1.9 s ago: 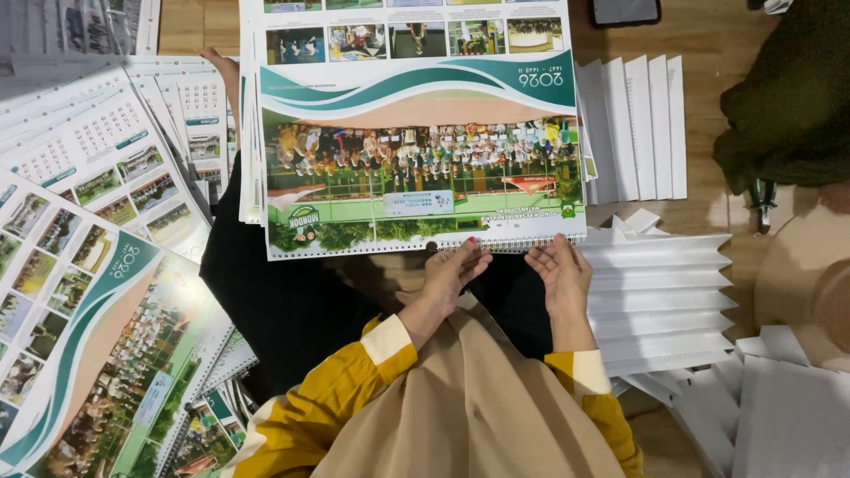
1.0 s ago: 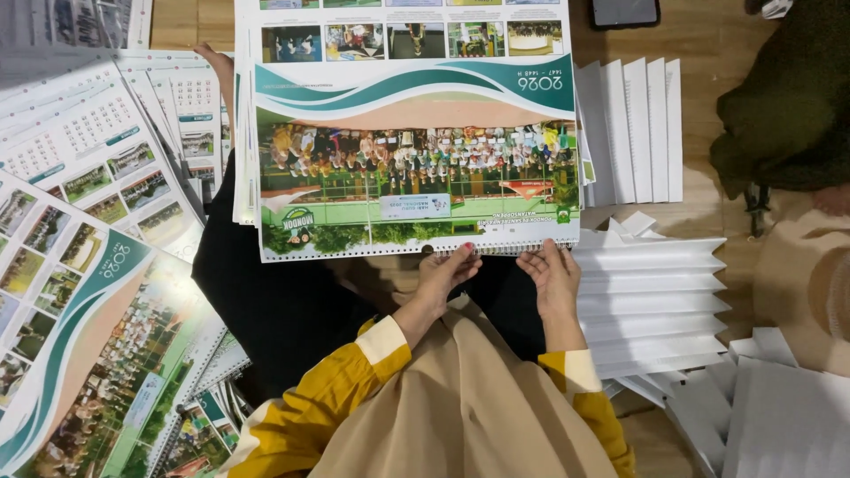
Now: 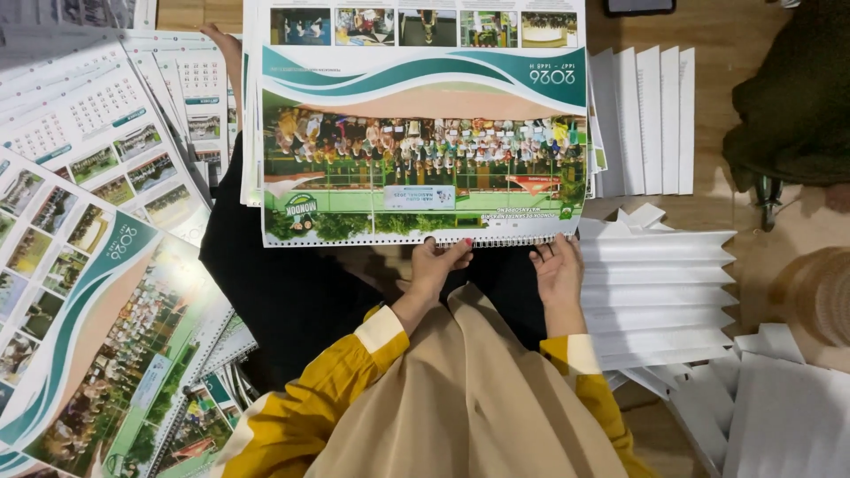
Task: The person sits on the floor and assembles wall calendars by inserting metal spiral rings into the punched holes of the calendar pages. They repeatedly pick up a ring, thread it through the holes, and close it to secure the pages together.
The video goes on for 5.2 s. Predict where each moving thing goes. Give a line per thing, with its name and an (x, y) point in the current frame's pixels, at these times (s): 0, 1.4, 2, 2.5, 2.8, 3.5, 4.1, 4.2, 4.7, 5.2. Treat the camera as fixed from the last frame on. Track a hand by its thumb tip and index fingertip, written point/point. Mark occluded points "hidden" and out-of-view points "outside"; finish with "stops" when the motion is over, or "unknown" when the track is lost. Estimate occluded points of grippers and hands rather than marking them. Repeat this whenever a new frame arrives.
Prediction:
2026 wall calendar with group photo: (424, 122) (463, 120) (452, 126) (461, 106) stops
white metal spiral ring: (507, 242) (568, 235) hidden hidden hidden hidden hidden hidden hidden hidden
white metal spiral ring: hidden hidden hidden hidden (605, 259) (498, 274) (390, 262) (395, 261) (400, 254) (406, 255)
left hand: (471, 238)/(449, 242) (371, 253)/(368, 258) (335, 234)/(348, 246) (348, 243)/(369, 260) (443, 286)/(453, 284) (499, 312)/(505, 279) (373, 261)/(377, 271) (376, 260)/(379, 268) (372, 252)/(376, 270) (378, 257)/(382, 264)
right hand: (562, 234)/(563, 243) (594, 226)/(598, 231) (599, 238)/(597, 237) (621, 255)/(626, 269) (624, 249)/(621, 248) (542, 259)/(523, 261) (442, 248)/(435, 253) (444, 245)/(439, 250) (457, 239)/(456, 251) (456, 241)/(457, 251)

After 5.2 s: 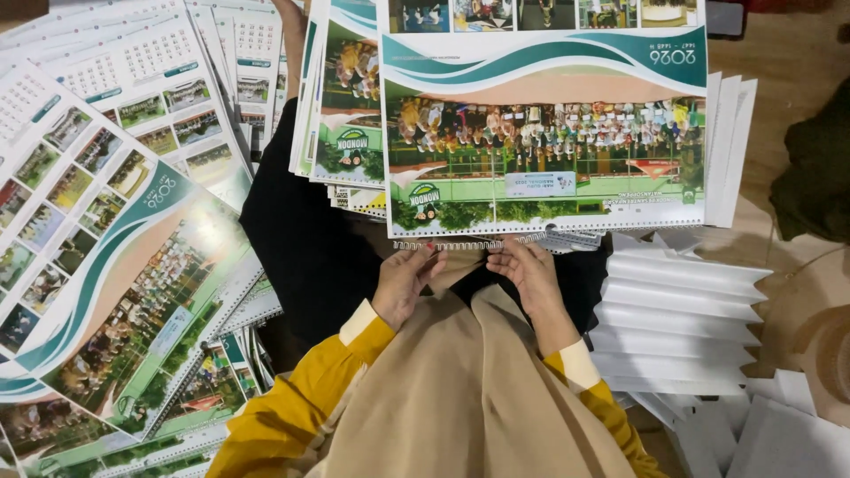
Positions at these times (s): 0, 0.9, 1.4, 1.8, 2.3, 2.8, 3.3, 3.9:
white metal spiral ring: (458, 244) (528, 265) (457, 260) (464, 247) (464, 238) stops
left hand: (432, 242)/(432, 250) (535, 288)/(538, 262) (473, 261)/(478, 254) (450, 243)/(452, 255) (449, 233)/(450, 245) (446, 230)/(451, 243) (450, 232)/(450, 240) (450, 228)/(445, 238)
right hand: (509, 238)/(508, 248) (526, 275)/(531, 255) (531, 252)/(513, 247) (524, 242)/(512, 238) (520, 232)/(522, 250) (523, 230)/(525, 243) (523, 231)/(525, 244) (525, 232)/(521, 238)

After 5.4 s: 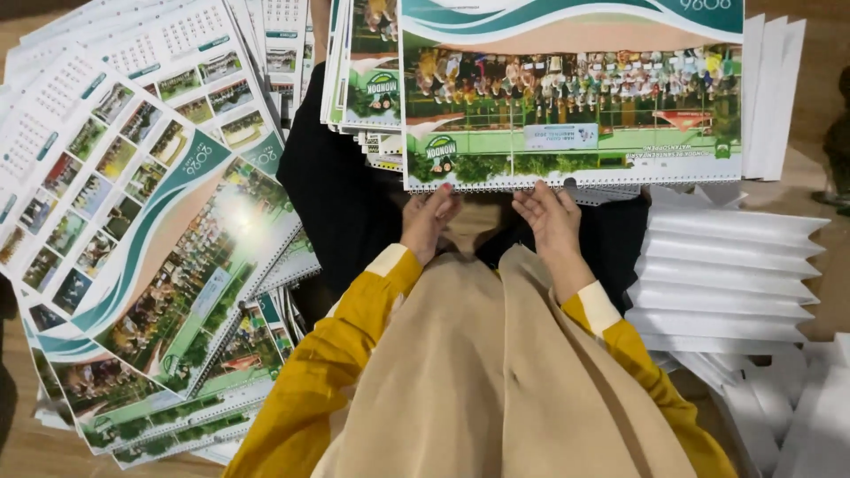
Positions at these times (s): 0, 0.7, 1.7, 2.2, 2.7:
2026 wall calendar with group photo: (572, 73) (467, 59) (198, 143) (297, 123) (297, 123)
white metal spiral ring: (481, 187) (327, 177) (136, 287) hidden hidden
left hand: (451, 186)/(445, 191) (407, 185)/(387, 184) (230, 301)/(177, 287) outside outside
right hand: (536, 185)/(539, 195) (567, 223)/(571, 208) (605, 196)/(598, 185) (320, 355)/(312, 342) (416, 300)/(417, 296)

